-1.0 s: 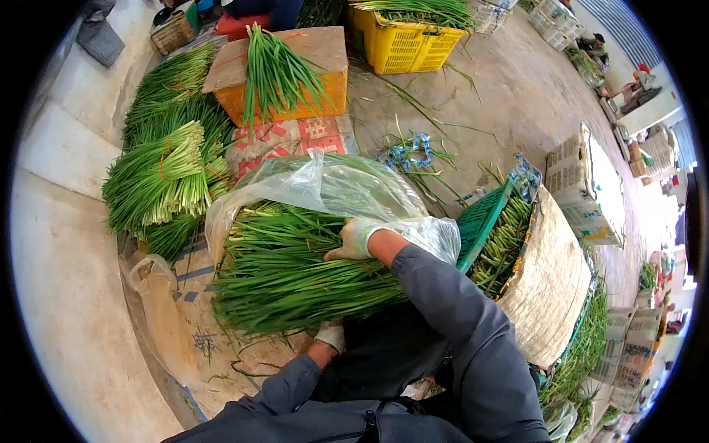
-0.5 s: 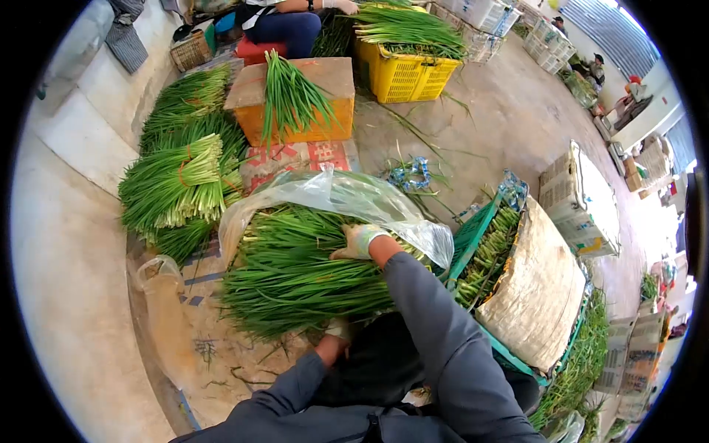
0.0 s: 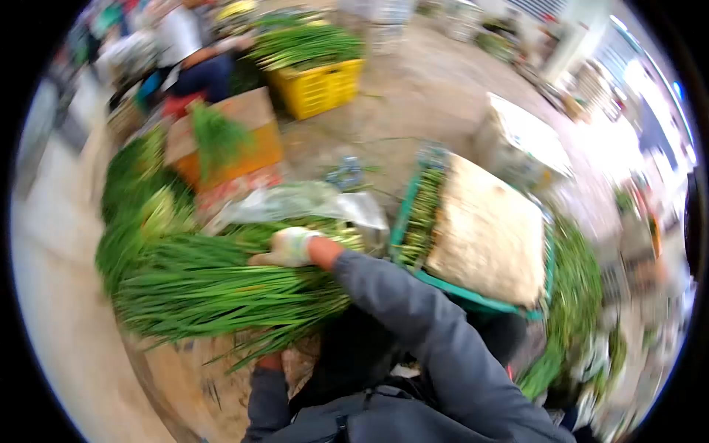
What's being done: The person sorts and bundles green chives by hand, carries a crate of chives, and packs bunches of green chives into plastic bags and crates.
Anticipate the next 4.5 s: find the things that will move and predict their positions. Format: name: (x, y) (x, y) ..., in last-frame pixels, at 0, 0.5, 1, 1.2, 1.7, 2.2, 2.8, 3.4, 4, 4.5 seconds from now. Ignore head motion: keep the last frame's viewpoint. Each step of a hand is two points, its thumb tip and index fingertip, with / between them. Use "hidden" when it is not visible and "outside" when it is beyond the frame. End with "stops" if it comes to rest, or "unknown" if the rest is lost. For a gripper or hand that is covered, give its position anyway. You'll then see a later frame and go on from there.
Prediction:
large bundle of green chives: (238, 286) (443, 154) (491, 222) (493, 226) (504, 220) stops
left hand: (280, 306)/(297, 295) (450, 154)/(464, 159) (493, 210)/(471, 186) (483, 209)/(465, 188) (307, 290)/(302, 280) (250, 253)/(240, 227) (260, 281)/(254, 260) (257, 273)/(248, 233) (275, 296)/(257, 270) (269, 285)/(257, 252)
right hand: (253, 263)/(285, 260) (537, 146)/(492, 156) (514, 235)/(518, 243) (525, 230)/(527, 236) (449, 244)/(446, 225) (254, 308)/(266, 316) (284, 266)/(291, 283) (283, 269)/(297, 290) (302, 262)/(301, 285) (289, 264)/(297, 287)

